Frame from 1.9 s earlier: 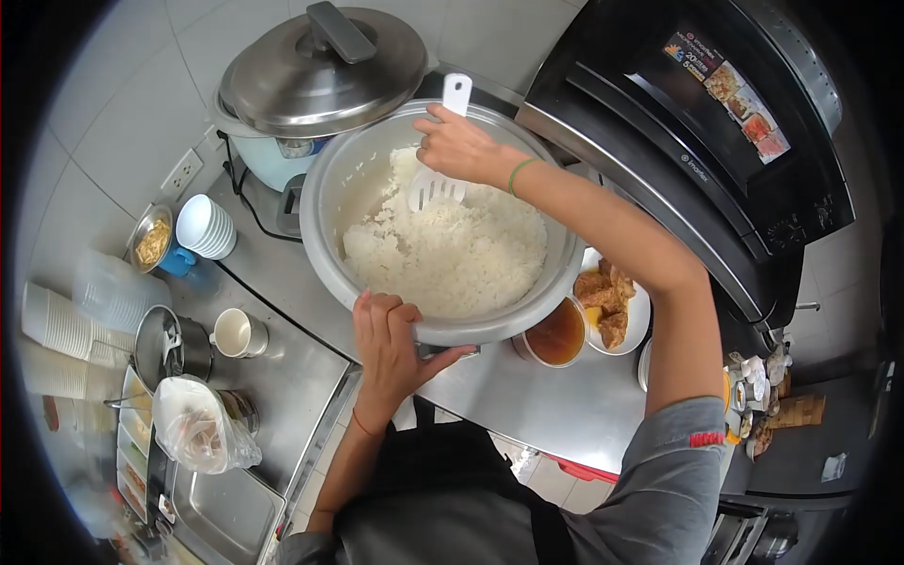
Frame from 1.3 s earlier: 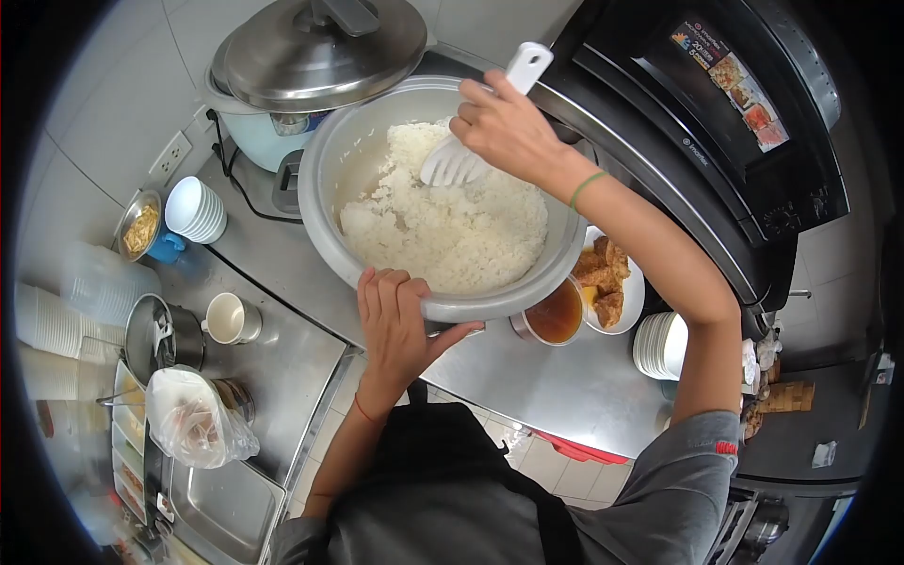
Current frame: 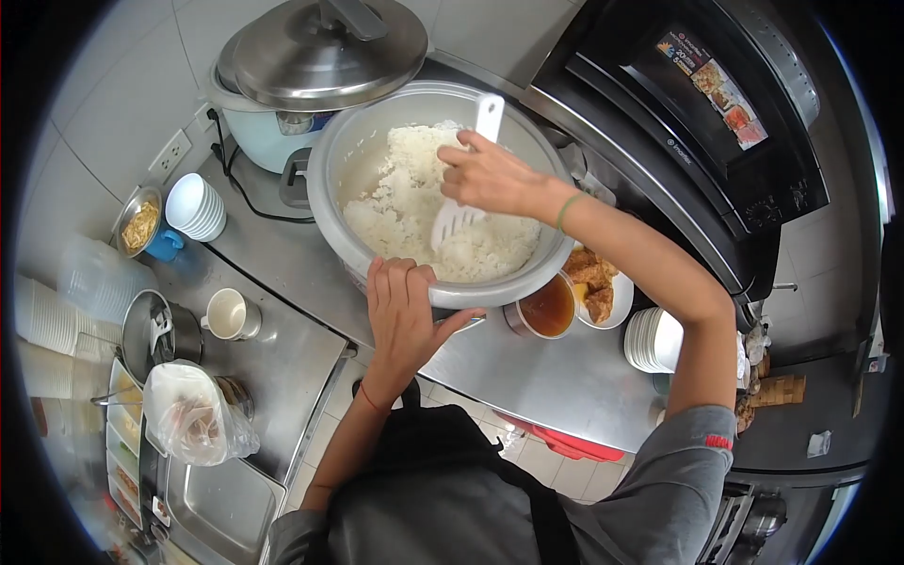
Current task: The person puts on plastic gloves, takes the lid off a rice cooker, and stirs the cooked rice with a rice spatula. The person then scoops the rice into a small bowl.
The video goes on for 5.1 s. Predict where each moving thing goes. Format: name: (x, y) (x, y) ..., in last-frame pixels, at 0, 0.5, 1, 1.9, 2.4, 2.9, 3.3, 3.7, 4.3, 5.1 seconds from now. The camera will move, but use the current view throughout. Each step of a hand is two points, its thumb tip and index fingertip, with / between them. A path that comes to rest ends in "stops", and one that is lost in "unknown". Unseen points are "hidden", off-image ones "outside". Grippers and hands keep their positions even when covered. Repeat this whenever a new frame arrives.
white slotted rice spatula: (470, 177) (468, 100) (474, 131) (492, 126) (521, 159) (520, 144) (529, 187) (528, 150) (492, 118) (511, 177)
left hand: (477, 312)/(429, 277) (480, 314)/(431, 278) (480, 315)/(430, 274) (483, 310)/(433, 276) (481, 312)/(431, 274) (480, 312)/(431, 275) (478, 312)/(429, 274) (472, 313)/(422, 272) (460, 317)/(411, 278) (463, 319)/(409, 276)
right hand: (464, 200)/(466, 189) (468, 105)/(471, 103) (471, 148)/(476, 147) (483, 138)/(488, 136) (512, 181)/(519, 172) (513, 157)/(516, 155) (516, 207)/(523, 197) (518, 163)/(522, 162) (490, 133)/(495, 132) (502, 191)/(509, 190)

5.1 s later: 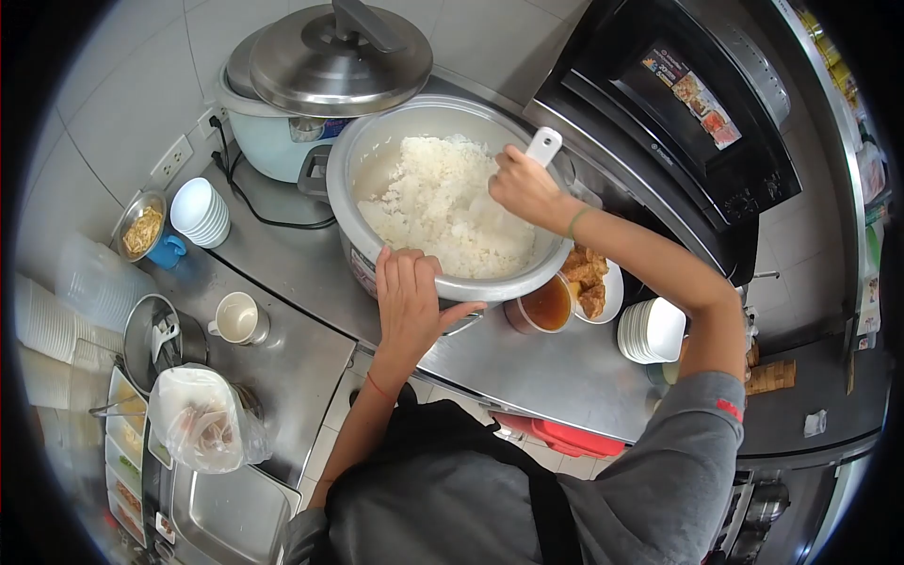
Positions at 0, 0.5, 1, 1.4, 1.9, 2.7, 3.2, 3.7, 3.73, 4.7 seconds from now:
white slotted rice spatula: (516, 181) (465, 107) (480, 155) (501, 162) (496, 153) (494, 138) (520, 188) (477, 131) (482, 134) (486, 156)
right hand: (507, 194)/(513, 193) (461, 115)/(465, 113) (472, 169)/(476, 167) (489, 171)/(492, 166) (487, 163)/(492, 166) (489, 148)/(492, 146) (510, 202)/(513, 204) (471, 136)/(474, 133) (474, 142)/(477, 139) (479, 174)/(484, 176)

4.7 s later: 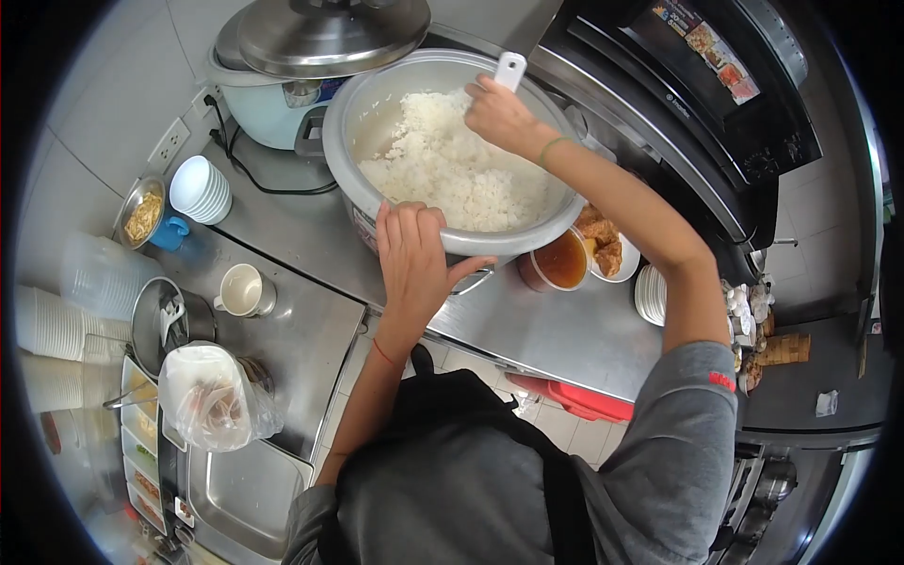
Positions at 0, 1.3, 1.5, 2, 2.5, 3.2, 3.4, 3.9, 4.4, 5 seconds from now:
white slotted rice spatula: (492, 106) (472, 105) (472, 136) (502, 144) (550, 126) (636, 113) (606, 129) (143, 229) (144, 344) (152, 327)
left hand: (492, 261)/(440, 222) (495, 262)/(441, 225) (495, 263)/(441, 226) (495, 265)/(442, 229) (496, 263)/(444, 226) (496, 264)/(444, 224) (494, 263)/(443, 223) (414, 387)/(394, 358) (292, 479)/(271, 468) (277, 477)/(254, 467)
right hand: (485, 124)/(490, 126) (464, 114)/(469, 114) (458, 157)/(464, 159) (493, 159)/(498, 159) (532, 145)/(537, 144) (624, 127)/(633, 128) (594, 135)/(604, 132) (154, 214)/(121, 223) (119, 348)/(120, 345) (168, 319)/(152, 312)

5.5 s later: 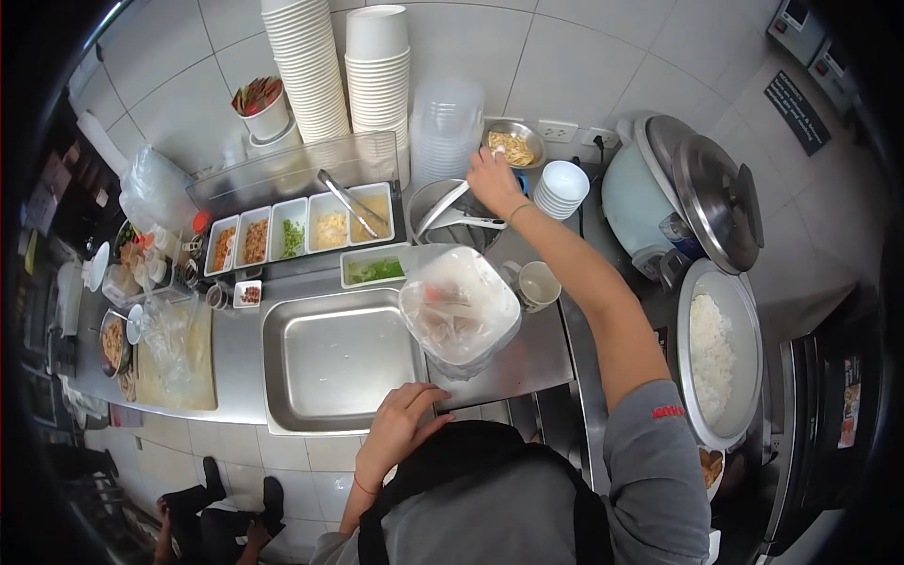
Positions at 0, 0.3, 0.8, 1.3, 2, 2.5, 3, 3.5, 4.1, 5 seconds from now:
white slotted rice spatula: (459, 192) (598, 260) stops
white solid rice paddle: (463, 219) (474, 217) (504, 169) (523, 220) (607, 358) (757, 388) (713, 373) (704, 376) (741, 366) (742, 402)
small white bowl: (564, 182) (564, 182) (564, 182) (564, 182) (564, 182) (570, 176) (717, 211) (749, 331) (745, 370) (744, 365)
left hand: (450, 419)/(445, 398) (443, 417)/(437, 395) (459, 380)/(457, 353) (554, 180)/(551, 165) (548, 181)/(535, 171) (549, 159)/(544, 149) (694, 228)/(688, 215) (735, 309)/(736, 313) (749, 371)/(741, 330) (749, 338)/(744, 345)
right hand: (477, 184)/(475, 181) (473, 213)/(471, 209) (539, 204)/(542, 196) (537, 257)/(540, 252) (624, 388)/(614, 382) (763, 416)/(763, 410) (725, 382)/(722, 383) (712, 386)/(708, 382) (753, 383)/(750, 381) (754, 406)/(753, 406)

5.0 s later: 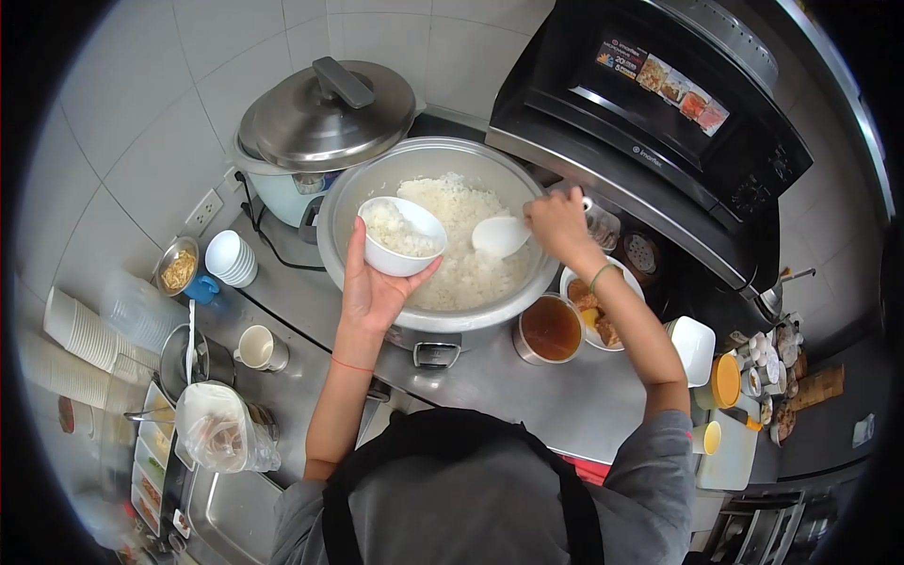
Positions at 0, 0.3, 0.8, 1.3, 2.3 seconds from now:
white solid rice paddle: (518, 230) (492, 262) (479, 237) (442, 201) (462, 264)
small white bowl: (400, 236) (409, 237) (369, 238) (417, 210) (384, 226)
left hand: (356, 218)/(399, 211) (363, 222)/(406, 212) (342, 235)/(346, 210) (377, 191)/(407, 185) (330, 219)/(379, 204)
right hand: (532, 220)/(533, 221) (503, 260)/(505, 257) (495, 228)/(495, 229) (496, 246)/(469, 207) (476, 262)/(474, 261)

